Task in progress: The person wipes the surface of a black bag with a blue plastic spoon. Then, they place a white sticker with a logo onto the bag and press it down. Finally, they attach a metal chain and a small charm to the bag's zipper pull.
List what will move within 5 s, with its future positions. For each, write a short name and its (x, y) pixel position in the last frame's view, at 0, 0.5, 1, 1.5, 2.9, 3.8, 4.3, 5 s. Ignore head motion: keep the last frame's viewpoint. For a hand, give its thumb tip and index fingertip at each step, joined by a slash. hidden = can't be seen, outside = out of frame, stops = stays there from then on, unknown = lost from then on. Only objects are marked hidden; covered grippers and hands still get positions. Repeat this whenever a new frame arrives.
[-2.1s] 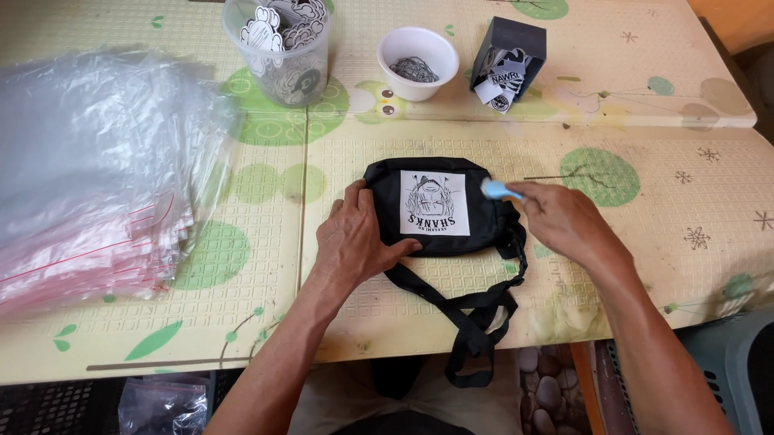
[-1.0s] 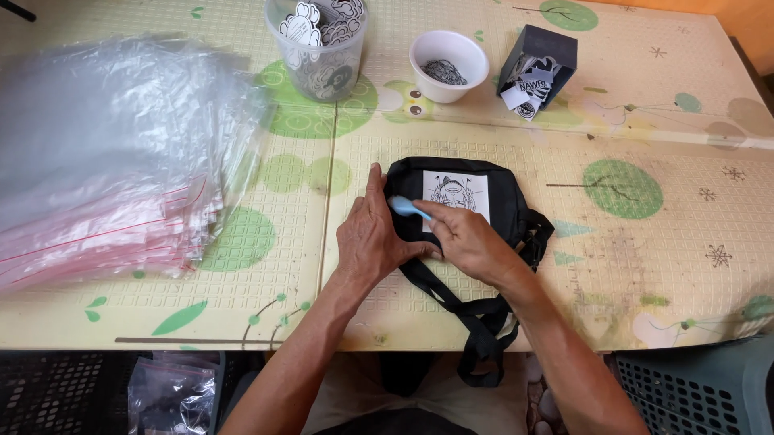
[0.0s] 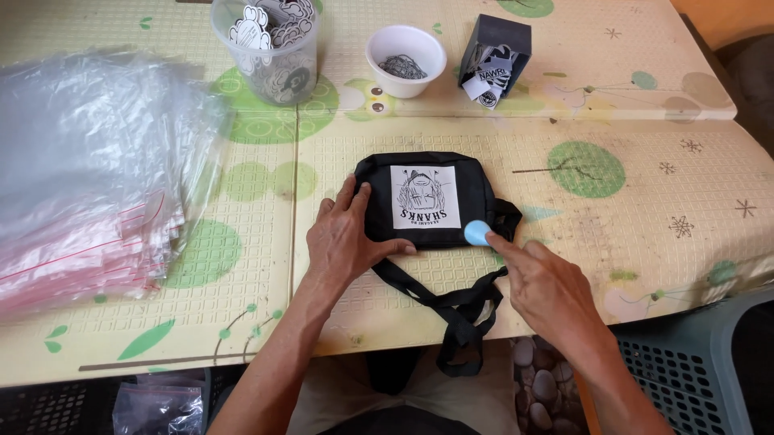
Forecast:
blue plastic spoon: (487, 239) (515, 208) (394, 232) (503, 240) (448, 260) (512, 245) (543, 248) (593, 189)
left hand: (416, 253)/(364, 184) (410, 235)/(385, 226) (410, 193)/(392, 208) (406, 200)/(388, 209) (404, 202)/(381, 207) (406, 201)/(383, 207) (408, 211)/(392, 218) (411, 211)/(404, 223)
right hand: (511, 267)/(490, 233) (527, 238)/(521, 199) (413, 265)/(394, 232) (506, 266)/(489, 226) (466, 280)/(448, 250) (527, 284)/(519, 242) (558, 276)/(546, 250) (465, 232)/(467, 229)

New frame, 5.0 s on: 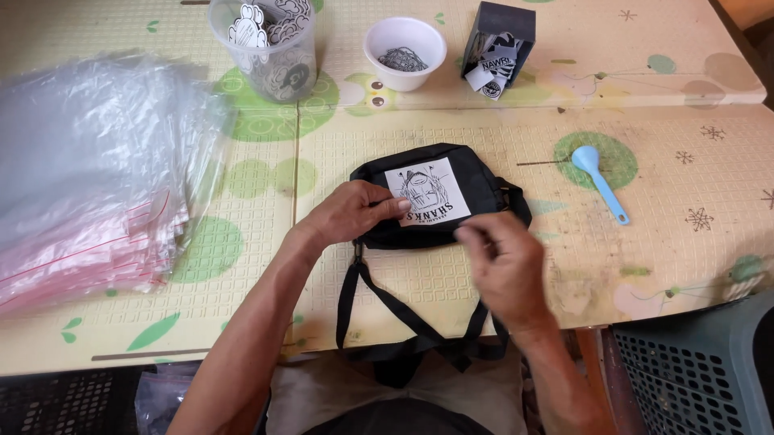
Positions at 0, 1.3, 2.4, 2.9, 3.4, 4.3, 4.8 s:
left hand: (406, 206)/(400, 218) (357, 224)/(374, 215) (358, 224)/(381, 225) (382, 227)/(388, 227) (447, 210)/(440, 212) (453, 215)/(452, 217) (453, 213)/(450, 215)
right hand: (460, 227)/(461, 224) (357, 238)/(367, 232) (427, 252)/(432, 252) (456, 261)/(470, 257) (472, 238)/(490, 237) (466, 223)/(485, 222) (447, 258)/(463, 255)

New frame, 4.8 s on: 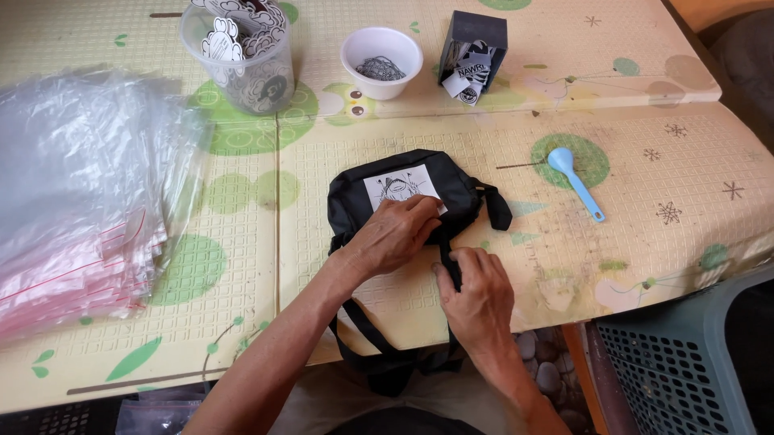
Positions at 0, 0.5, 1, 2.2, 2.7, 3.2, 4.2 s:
right hand: (435, 265)/(450, 261) (476, 214)/(493, 185) (459, 234)/(498, 222) (429, 251)/(464, 237) (467, 211)/(486, 201) (480, 219)/(509, 202) (449, 235)/(452, 227)

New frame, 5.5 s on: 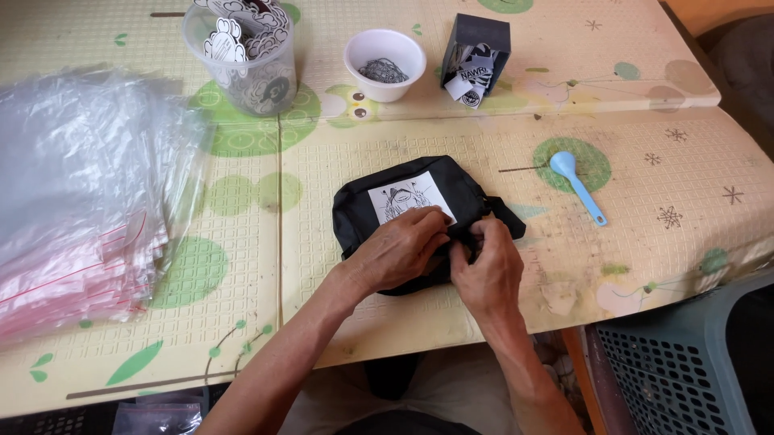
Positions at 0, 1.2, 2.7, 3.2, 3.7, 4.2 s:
left hand: (451, 237)/(447, 235) (439, 224)/(435, 232) (429, 255)/(420, 247) (450, 246)/(451, 238) (447, 248)/(442, 243) (451, 252)/(447, 250)
right hand: (453, 242)/(475, 232) (474, 243)/(492, 211) (462, 258)/(481, 251) (473, 231)/(486, 226) (469, 234)/(469, 186) (462, 223)/(465, 194)

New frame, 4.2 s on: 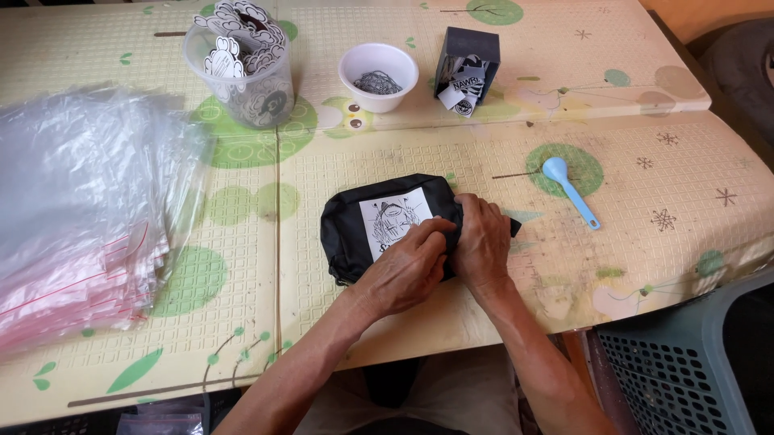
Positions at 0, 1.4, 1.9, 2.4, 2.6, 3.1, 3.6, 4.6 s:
left hand: (443, 259)/(439, 256) (441, 255)/(437, 255) (441, 254)/(436, 256) (438, 248)/(435, 253) (440, 251)/(438, 255) (420, 273)/(426, 263) (431, 271)/(446, 258) (427, 269)/(438, 265)
right hand: (455, 230)/(457, 202) (461, 259)/(466, 252) (468, 252)/(468, 249) (431, 271)/(448, 265) (438, 265)/(444, 267) (457, 262)/(468, 259) (468, 247)/(469, 244) (466, 248)/(472, 243)

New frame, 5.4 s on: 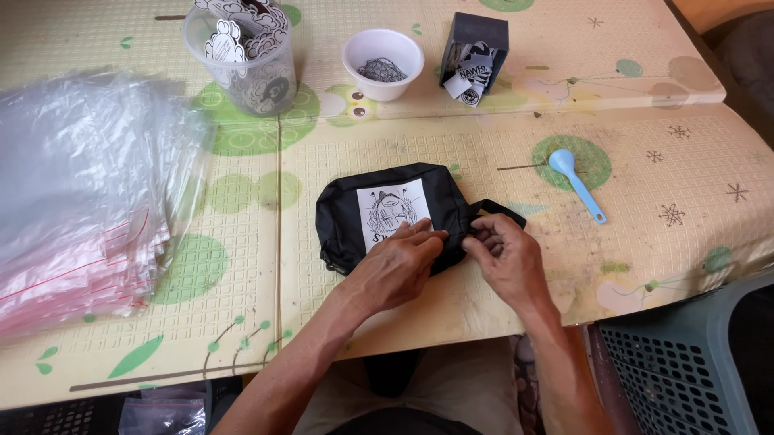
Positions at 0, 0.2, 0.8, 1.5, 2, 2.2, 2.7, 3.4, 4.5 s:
black bag with white logo patch and strap: (393, 219) (392, 220) (395, 221) (390, 211) (390, 210) (391, 211) (391, 209) (387, 208) (377, 206)
left hand: (429, 259)/(438, 259) (427, 262)/(440, 257) (399, 262)/(390, 242) (419, 236)/(410, 201) (419, 243)/(354, 189) (419, 243)/(347, 190) (356, 206)/(351, 194) (331, 193)/(342, 191) (317, 189)/(332, 190)
right hand: (467, 240)/(475, 230) (475, 231)/(467, 224) (451, 235)/(454, 240) (423, 212)/(418, 188) (426, 210)/(418, 186) (425, 209)/(419, 186) (443, 202)/(427, 183) (484, 169)/(480, 161) (395, 67)/(389, 66)

